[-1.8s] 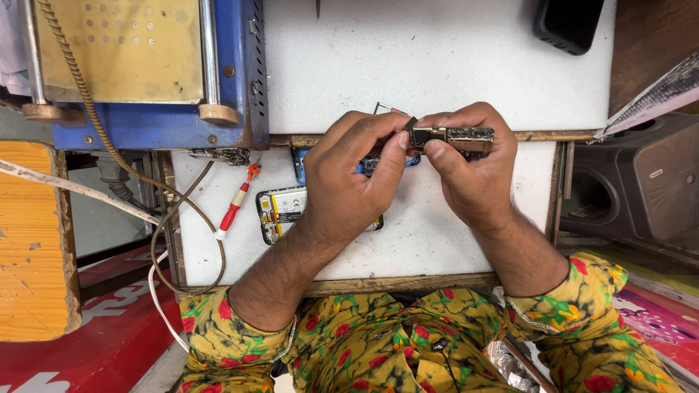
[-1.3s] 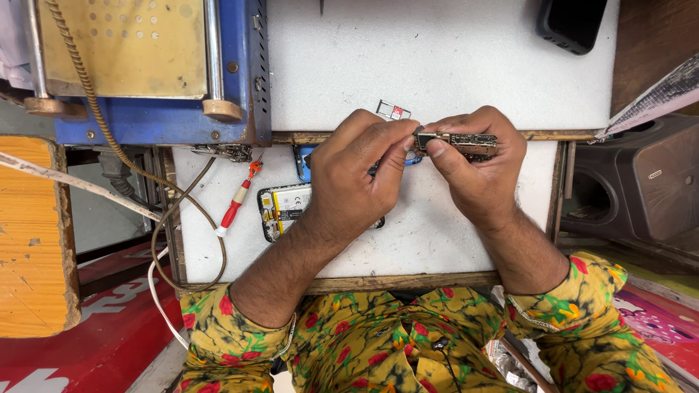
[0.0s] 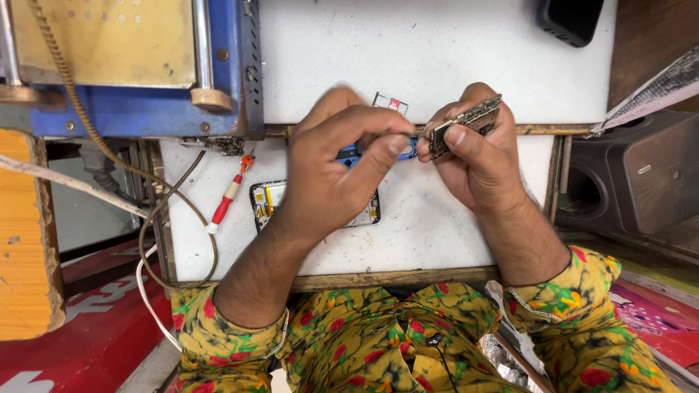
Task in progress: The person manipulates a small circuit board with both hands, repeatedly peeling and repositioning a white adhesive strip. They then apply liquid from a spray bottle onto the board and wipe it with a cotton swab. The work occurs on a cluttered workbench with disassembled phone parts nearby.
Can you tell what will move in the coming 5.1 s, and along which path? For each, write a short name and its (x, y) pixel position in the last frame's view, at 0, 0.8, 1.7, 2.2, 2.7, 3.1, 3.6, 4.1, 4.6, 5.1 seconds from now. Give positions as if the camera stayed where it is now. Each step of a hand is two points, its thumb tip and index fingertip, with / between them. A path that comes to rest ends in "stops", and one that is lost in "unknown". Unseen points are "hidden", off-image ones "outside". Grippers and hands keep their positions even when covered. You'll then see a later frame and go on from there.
left hand: (404, 142)/(406, 132) (407, 117)/(414, 95) (410, 118)/(413, 101) (414, 124)/(419, 106) (412, 123)/(413, 110) (412, 134)/(414, 124) (415, 134)/(415, 132) (421, 149)/(424, 142) (423, 134)/(432, 114) (416, 136)/(421, 117)
right hand: (453, 128)/(461, 118) (442, 120)/(453, 108) (443, 121)/(452, 113) (444, 124)/(456, 116) (432, 129)/(443, 125) (439, 131)/(449, 127) (431, 138)/(442, 134) (439, 146)/(445, 140) (452, 128)/(463, 116) (441, 131)/(452, 125)

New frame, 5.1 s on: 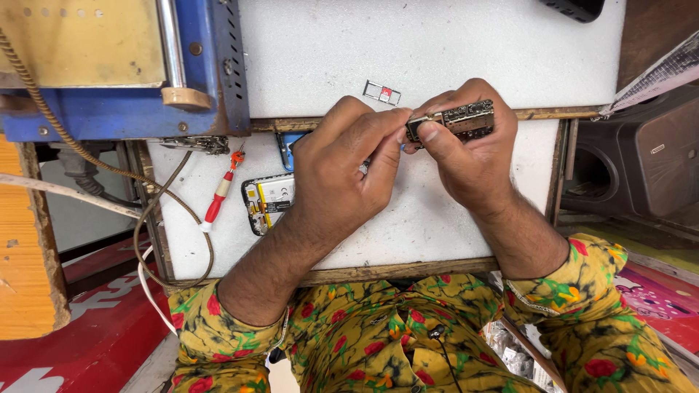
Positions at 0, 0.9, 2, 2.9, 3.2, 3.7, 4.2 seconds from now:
small phone circuit board: (452, 121) (453, 127) (481, 153) (503, 178) (515, 159) (482, 186) (474, 186)
left hand: (400, 130)/(404, 109) (399, 144)/(408, 134) (438, 157)/(427, 139) (469, 168)/(461, 165) (466, 191)/(481, 171) (459, 237)/(482, 222) (451, 233)/(454, 226)
right hand: (429, 123)/(440, 116) (428, 136)/(440, 126) (473, 159)/(450, 117) (475, 172)/(478, 147) (491, 157)/(461, 122) (464, 162)/(427, 168) (454, 172)/(421, 174)

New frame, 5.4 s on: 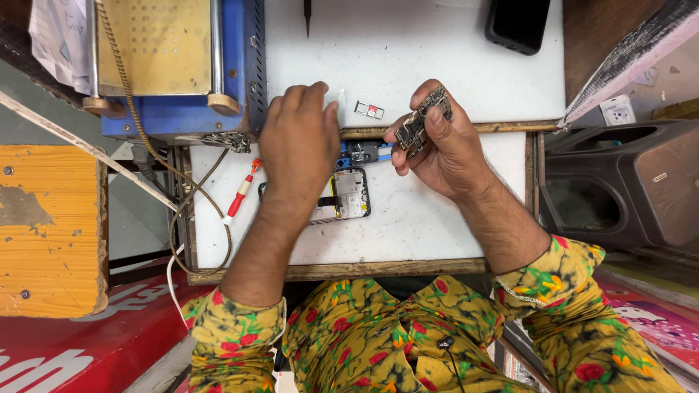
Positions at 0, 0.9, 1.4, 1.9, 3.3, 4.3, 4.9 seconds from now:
small phone circuit board: (423, 120) (408, 87) (396, 81) (397, 87) (401, 99) (406, 94) (401, 110)
left hand: (333, 106)/(319, 87) (365, 99)/(368, 78) (355, 91)/(355, 72) (355, 101)/(355, 85) (377, 100)/(368, 92) (378, 112)/(376, 91) (379, 129)/(386, 109)
right hand: (439, 105)/(421, 102) (405, 91)/(399, 84) (397, 86)/(394, 79) (393, 91)/(389, 91) (393, 99)/(390, 85) (407, 85)/(396, 73) (400, 90)/(373, 77)

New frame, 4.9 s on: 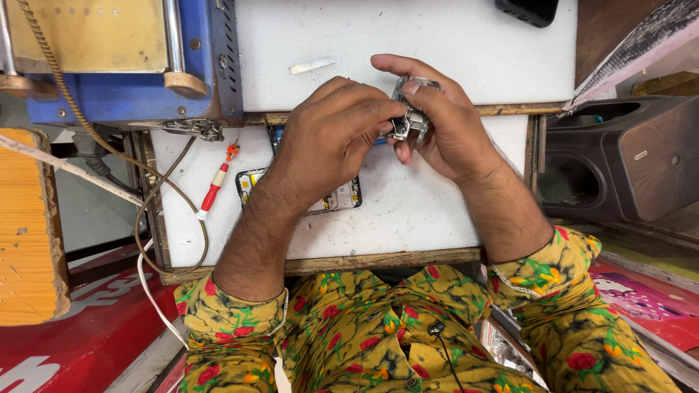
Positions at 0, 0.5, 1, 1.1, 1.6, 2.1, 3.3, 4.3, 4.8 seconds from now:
small phone circuit board: (412, 107) (383, 81) (431, 62) (435, 80) (422, 195) (402, 205) (402, 212) (408, 213) (409, 214)
thin silver blade: (312, 66) (312, 66) (312, 66) (312, 66) (332, 88) (367, 228) hidden hidden hidden
left hand: (386, 130)/(398, 109) (383, 104)/(382, 87) (325, 71)/(331, 52) (333, 92)/(334, 71) (320, 85)/(316, 75) (366, 231)/(364, 218) (383, 232)/(385, 214) (389, 231)/(389, 213) (389, 229)/(389, 214)
right hand: (412, 84)/(377, 64) (390, 121)/(380, 44) (456, 55)/(435, 48) (454, 76)/(436, 65) (427, 194)/(418, 178) (412, 210)/(412, 209) (408, 213)/(410, 217) (412, 210)/(419, 214) (420, 213)/(429, 206)

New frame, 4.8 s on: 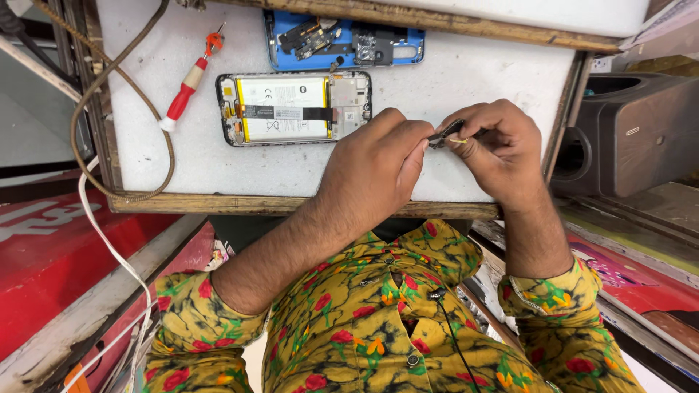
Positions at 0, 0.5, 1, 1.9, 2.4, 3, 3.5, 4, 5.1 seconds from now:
small phone circuit board: (446, 134) (443, 131) (451, 126) (457, 123) (446, 125) (445, 122) (440, 127) (431, 126) (428, 129)
left hand: (423, 149)/(427, 128) (423, 142)/(432, 119) (422, 147)/(431, 121) (430, 141)/(433, 130) (427, 125)/(425, 112) (420, 123)/(420, 109) (427, 132)/(426, 114) (418, 130)/(413, 119) (410, 139)/(403, 113)
right hand: (453, 138)/(467, 130) (440, 135)/(461, 120) (443, 128)/(458, 127) (446, 129)/(460, 131) (445, 128)/(459, 123) (449, 116)/(458, 110) (446, 115)/(457, 116) (436, 114)/(449, 115) (435, 118)/(447, 119)

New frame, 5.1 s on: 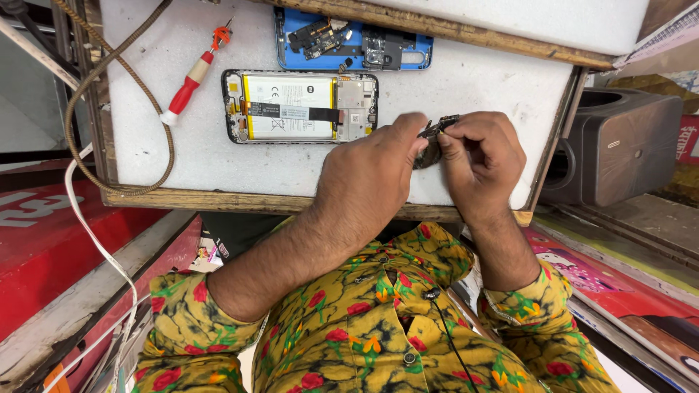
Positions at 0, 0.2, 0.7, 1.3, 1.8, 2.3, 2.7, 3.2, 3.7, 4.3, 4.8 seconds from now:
small phone circuit board: (435, 139) (428, 140) (429, 141) (430, 142) (427, 142) (427, 134) (429, 137) (430, 143) (425, 148) (435, 141) (447, 161)
left hand: (421, 148)/(415, 123) (403, 146)/(406, 131) (405, 144)/(406, 124) (410, 136)/(400, 140) (407, 136)/(397, 142) (405, 131)/(408, 116) (396, 145)/(410, 123) (405, 140)/(399, 141) (397, 143)/(388, 149) (217, 10)/outside (451, 214)/(461, 93)
right hand: (442, 129)/(454, 130) (434, 141)/(445, 139) (434, 144)/(445, 145) (430, 143)/(444, 153) (426, 145)/(444, 158) (434, 132)/(441, 129) (432, 136)/(443, 145) (428, 144)/(440, 159) (418, 152)/(433, 164) (446, 129)/(453, 122) (462, 148)/(465, 138)

